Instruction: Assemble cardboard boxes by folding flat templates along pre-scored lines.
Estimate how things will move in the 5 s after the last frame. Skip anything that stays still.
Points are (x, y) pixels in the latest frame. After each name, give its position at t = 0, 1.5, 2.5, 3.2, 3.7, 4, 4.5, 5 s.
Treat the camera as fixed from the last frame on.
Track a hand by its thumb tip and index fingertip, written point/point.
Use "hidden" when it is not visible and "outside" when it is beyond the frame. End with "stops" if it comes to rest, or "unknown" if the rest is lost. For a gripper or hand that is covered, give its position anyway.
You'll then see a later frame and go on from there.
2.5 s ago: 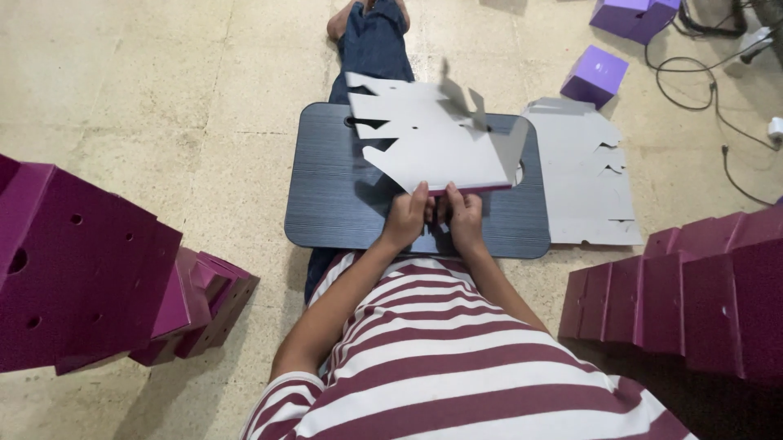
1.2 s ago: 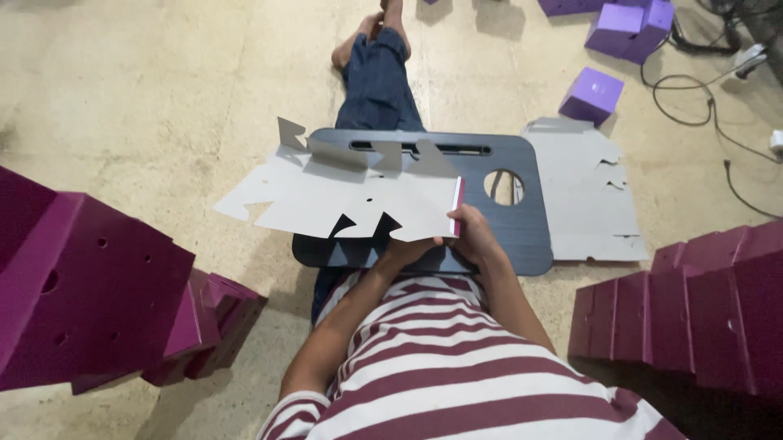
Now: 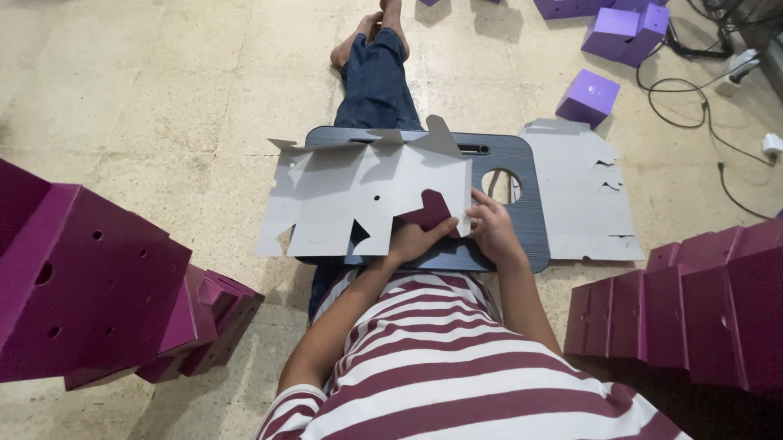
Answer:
magenta and white cardboard box template: (373, 196) (401, 167) (406, 170) (420, 184) (417, 182) (417, 179) (426, 183) (431, 180)
left hand: (461, 212)/(441, 216) (456, 201)/(451, 227) (434, 188)/(442, 216) (447, 212)/(450, 208) (441, 193)/(441, 211) (440, 193)/(440, 209) (454, 201)/(456, 220) (455, 200)/(454, 215)
right hand: (467, 206)/(467, 186) (475, 202)/(462, 224) (470, 201)/(457, 227) (479, 203)/(477, 225) (478, 204)/(474, 224) (463, 203)/(460, 226) (456, 206)/(454, 222) (466, 204)/(468, 217)

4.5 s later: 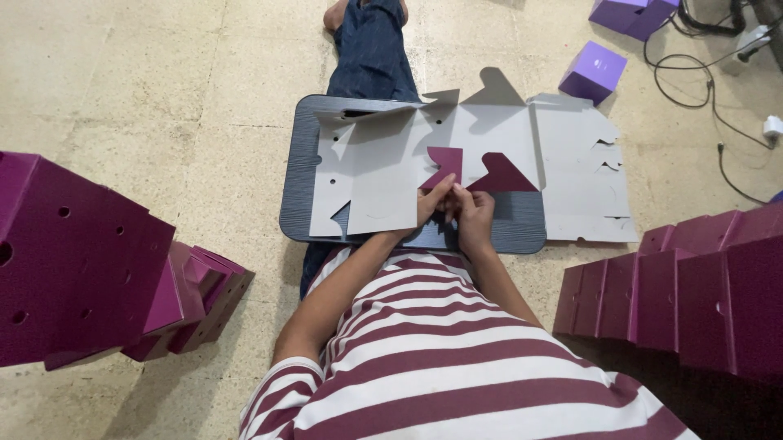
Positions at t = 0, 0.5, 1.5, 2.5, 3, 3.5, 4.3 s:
magenta and white cardboard box template: (426, 159) (431, 156) (440, 151) (444, 149) (446, 149) (455, 150) (460, 162)
left hand: (454, 178)/(456, 199) (455, 177)/(454, 193) (449, 192)/(451, 201) (448, 174)/(442, 206) (449, 179)/(444, 206) (434, 170)/(437, 206) (417, 167)/(433, 204)
right hand: (456, 184)/(453, 200) (467, 181)/(468, 195) (479, 180)/(467, 192) (454, 188)/(448, 193) (450, 187)/(445, 204) (458, 185)/(456, 199) (466, 189)/(457, 200)

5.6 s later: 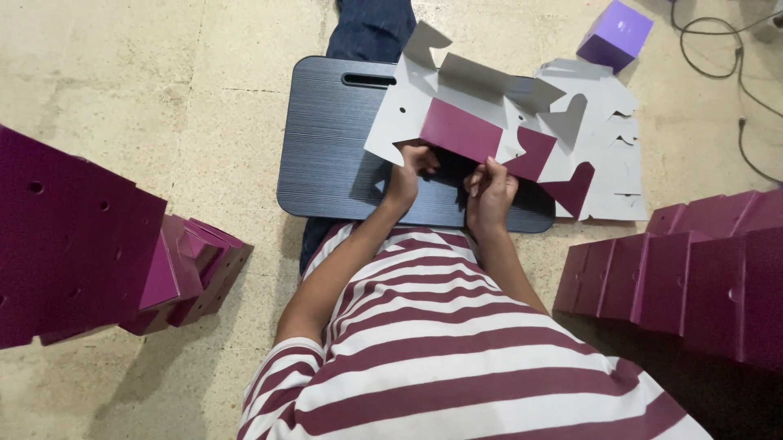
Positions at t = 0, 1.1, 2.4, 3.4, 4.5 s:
magenta and white cardboard box template: (480, 122) (478, 121) (484, 120) (484, 123) (443, 75)
left hand: (423, 144)/(435, 154) (381, 129)/(425, 146) (381, 124)/(419, 146) (374, 130)/(399, 138) (467, 65)/(462, 36)
right hand: (489, 156)/(479, 168) (481, 157)/(472, 170) (489, 152)/(480, 166) (492, 153)/(483, 167) outside/(529, 15)

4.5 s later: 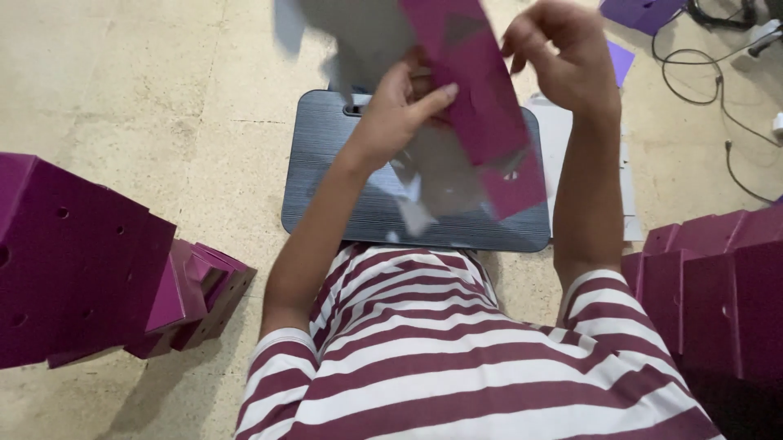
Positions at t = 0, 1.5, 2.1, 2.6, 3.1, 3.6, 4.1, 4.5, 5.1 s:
magenta and white cardboard box template: (434, 98) (414, 100) (415, 117) (415, 123) (410, 133) (387, 131) (384, 140) (382, 143) (426, 157)
left hand: (455, 87)/(451, 63) (440, 103)/(425, 79) (470, 122)/(442, 85) (478, 130)/(433, 96) (445, 111)/(429, 95) (445, 82)/(436, 81) (431, 166)/(439, 157) (438, 155)/(450, 148) (463, 124)/(463, 132)
right hand: (515, 24)/(510, 45) (549, 127)/(523, 130) (519, 125)/(493, 138) (493, 121)/(473, 141) (511, 170)/(551, 131) (488, 170)/(491, 152) (474, 170)/(473, 158) (474, 165)/(483, 146) (527, 118)/(544, 116)

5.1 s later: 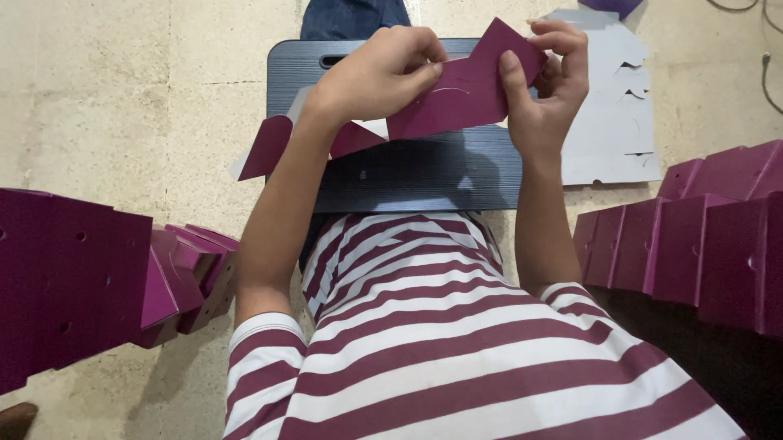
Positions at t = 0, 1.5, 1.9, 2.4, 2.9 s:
magenta and white cardboard box template: (398, 108) (377, 95) (359, 105) stops
left hand: (437, 64)/(440, 74) (430, 153)/(441, 149) (400, 167)/(415, 164) (409, 172)/(418, 161) (412, 175)/(418, 159)
right hand: (510, 51)/(531, 46) (458, 162)/(454, 153) (453, 102)/(461, 74) (425, 82)/(432, 41) (422, 84)/(425, 49)

